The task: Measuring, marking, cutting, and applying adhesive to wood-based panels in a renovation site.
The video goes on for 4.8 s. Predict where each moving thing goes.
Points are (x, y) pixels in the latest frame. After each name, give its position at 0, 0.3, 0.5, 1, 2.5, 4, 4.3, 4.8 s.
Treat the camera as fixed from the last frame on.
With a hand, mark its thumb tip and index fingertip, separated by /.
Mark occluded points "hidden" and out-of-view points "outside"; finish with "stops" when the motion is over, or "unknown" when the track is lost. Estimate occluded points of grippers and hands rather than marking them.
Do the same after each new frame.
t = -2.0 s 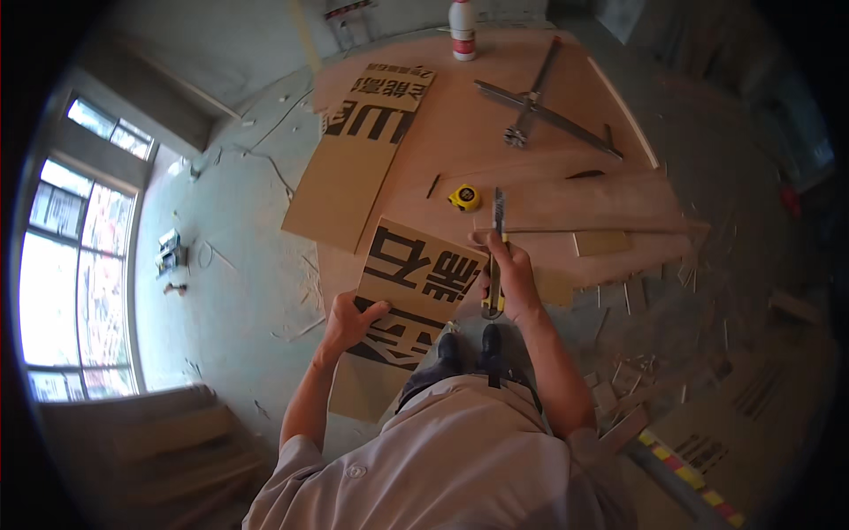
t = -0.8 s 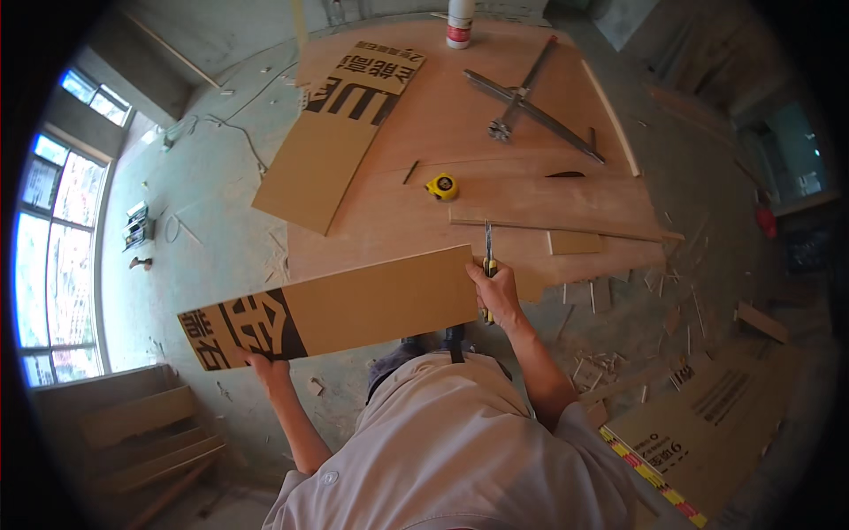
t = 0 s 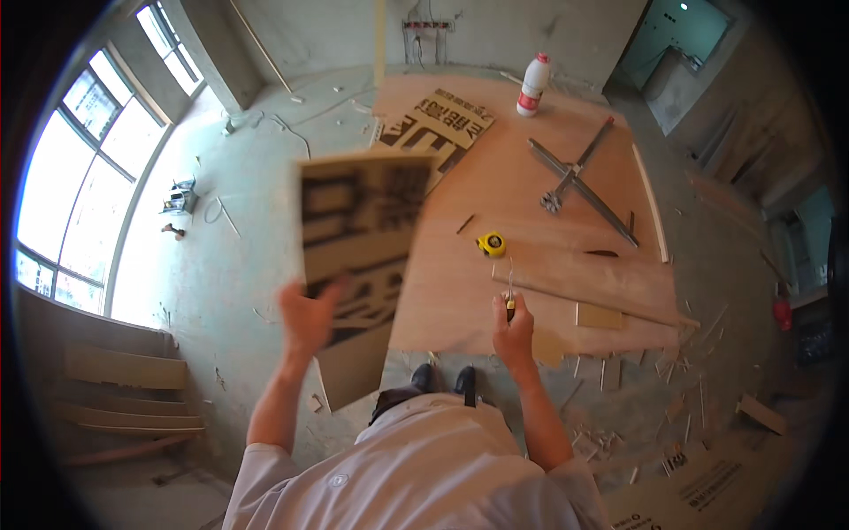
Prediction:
long narrow printed plasterboard strip: (363, 278) (430, 307) (444, 305) (453, 313) (349, 322) (301, 337) (226, 319) (167, 260)
yellow and black utility knife: (511, 303) (478, 257) (476, 269) (485, 286) (505, 251) (376, 227) (336, 241) (216, 213)
left hand: (341, 278)/(331, 270) (427, 312)/(417, 301) (437, 319)/(428, 306) (445, 328)/(437, 317) (338, 357)/(327, 346) (295, 377)/(283, 369) (220, 340)/(214, 333) (158, 273)/(158, 274)
right hand: (500, 297)/(502, 306) (467, 257)/(480, 254) (467, 274)/(483, 265) (477, 295)/(495, 282) (490, 251)/(500, 249) (381, 234)/(391, 232) (335, 236)/(337, 243) (230, 210)/(231, 217)

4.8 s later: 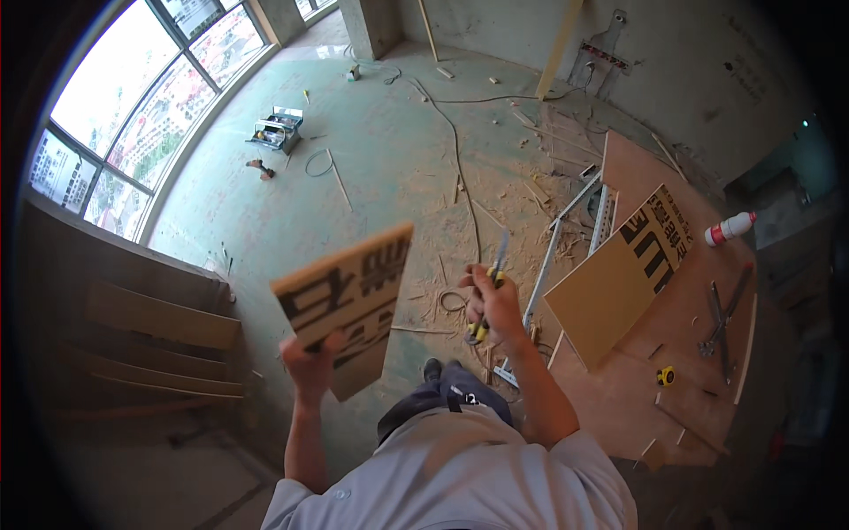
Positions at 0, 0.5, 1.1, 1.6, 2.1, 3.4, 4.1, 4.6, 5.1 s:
long narrow printed plasterboard strip: (353, 310) (306, 236) (436, 120) (586, 105) (639, 143) (687, 225) (681, 228) stops
yellow and black utility knife: (490, 291) (467, 226) (545, 82) (624, 80) (661, 124) (719, 191) (719, 191) (705, 202) (711, 246)
white glue bottle with red cap and label: (730, 229) (730, 229) (730, 229) (730, 229) (730, 229) (730, 229) (727, 208) (684, 130) (674, 125)
left hand: (333, 331)/(326, 325) (253, 207)/(261, 197) (420, 71)/(423, 69) (556, 37)/(566, 44) (632, 67)/(637, 73) (727, 236)/(723, 242) (720, 239)/(720, 241) (679, 214)/(674, 216) (688, 252)/(683, 254)
right hand: (480, 270)/(469, 273) (470, 231)/(455, 242) (535, 121)/(532, 124) (619, 138)/(616, 136) (643, 167)/(641, 166) (692, 232)/(694, 234) (708, 207)/(712, 224) (670, 112)/(660, 126) (666, 111)/(651, 115)

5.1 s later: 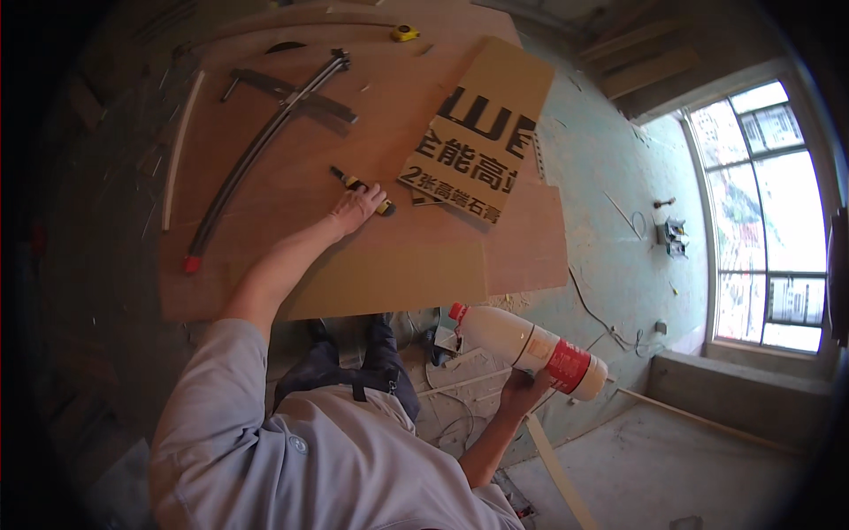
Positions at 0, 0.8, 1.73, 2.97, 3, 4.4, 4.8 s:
white glue bottle with red cap and label: (533, 350) (205, 276) (203, 316) (292, 254) (297, 254) (532, 254) (535, 290)
left hand: (369, 210)/(382, 199) (290, 405)/(294, 408) (280, 383)/(287, 386) (261, 374)/(268, 380) (263, 375)/(269, 380) (272, 361)/(274, 362) (310, 314)/(317, 316)
right hand: (546, 373)/(552, 350) (237, 270)/(244, 230) (240, 307)/(243, 271) (317, 241)/(344, 216) (321, 242)/(350, 218) (517, 245)/(547, 242) (522, 278)/(552, 278)

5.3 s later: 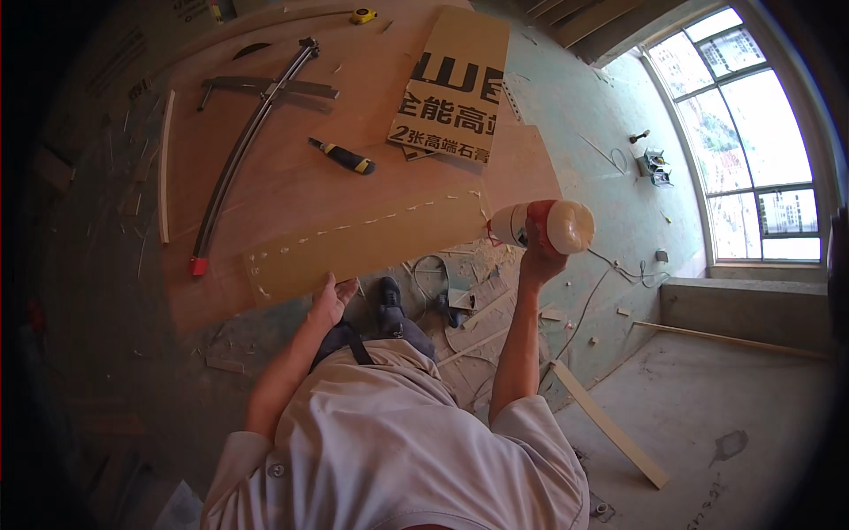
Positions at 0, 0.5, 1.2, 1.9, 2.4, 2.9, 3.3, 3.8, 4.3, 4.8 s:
white glue bottle with red cap and label: (539, 227) (415, 251) (329, 269) (451, 242) (517, 222) (543, 211) (510, 171) (374, 179) (328, 218) (440, 191)
left hand: (330, 269)/(344, 272) (289, 335)/(295, 337) (289, 338)/(294, 341) (294, 336)/(296, 340) (303, 341)/(302, 344) (304, 340)/(304, 343) (303, 338)/(303, 341) (305, 352)/(308, 356) (315, 375)/(313, 375) (284, 364)/(288, 368)
right hand: (529, 221)/(555, 221) (404, 253)/(436, 232) (321, 276)/(345, 247) (436, 242)/(468, 229) (502, 220)/(529, 216) (529, 205)/(558, 205) (499, 173)/(527, 168) (366, 189)/(392, 164) (322, 231)/(341, 201) (425, 196)/(453, 178)

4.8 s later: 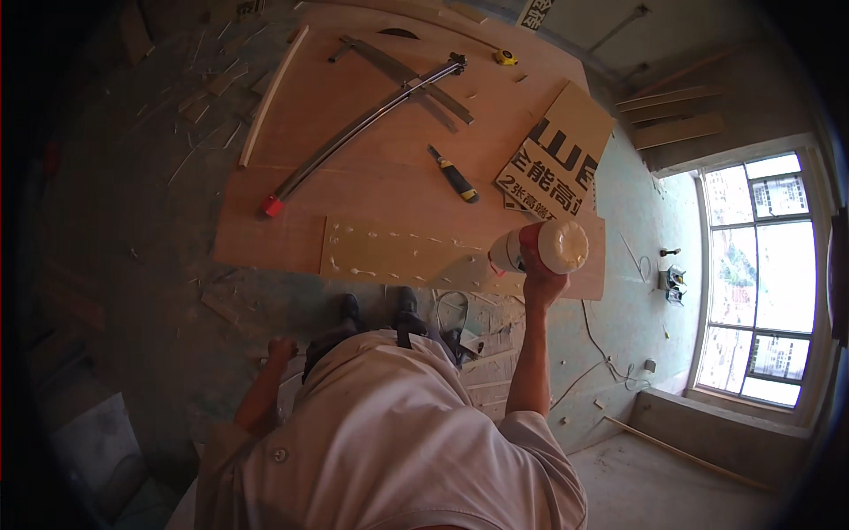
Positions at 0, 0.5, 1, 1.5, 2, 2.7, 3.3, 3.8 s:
long narrow printed plasterboard strip: (438, 261) (438, 261) (438, 261) (438, 261) (438, 261) (430, 259) (446, 252) (266, 309)
white glue bottle with red cap and label: (537, 249) (531, 240) (412, 189) (414, 174) (420, 167) stops
left hand: (293, 336)/(295, 341) (359, 294)/(352, 284) (426, 207)/(415, 161) (427, 187)/(413, 164) (396, 266)/(382, 252) (383, 351)/(376, 348) (312, 368)/(308, 366) (293, 352)/(287, 328)
right hand: (522, 248)/(547, 242) (562, 240)/(540, 227) (422, 173)/(395, 167) (456, 245)/(451, 258) (484, 302)/(478, 298) (495, 284)/(482, 286) (511, 287)/(504, 279) (377, 338)/(364, 326)

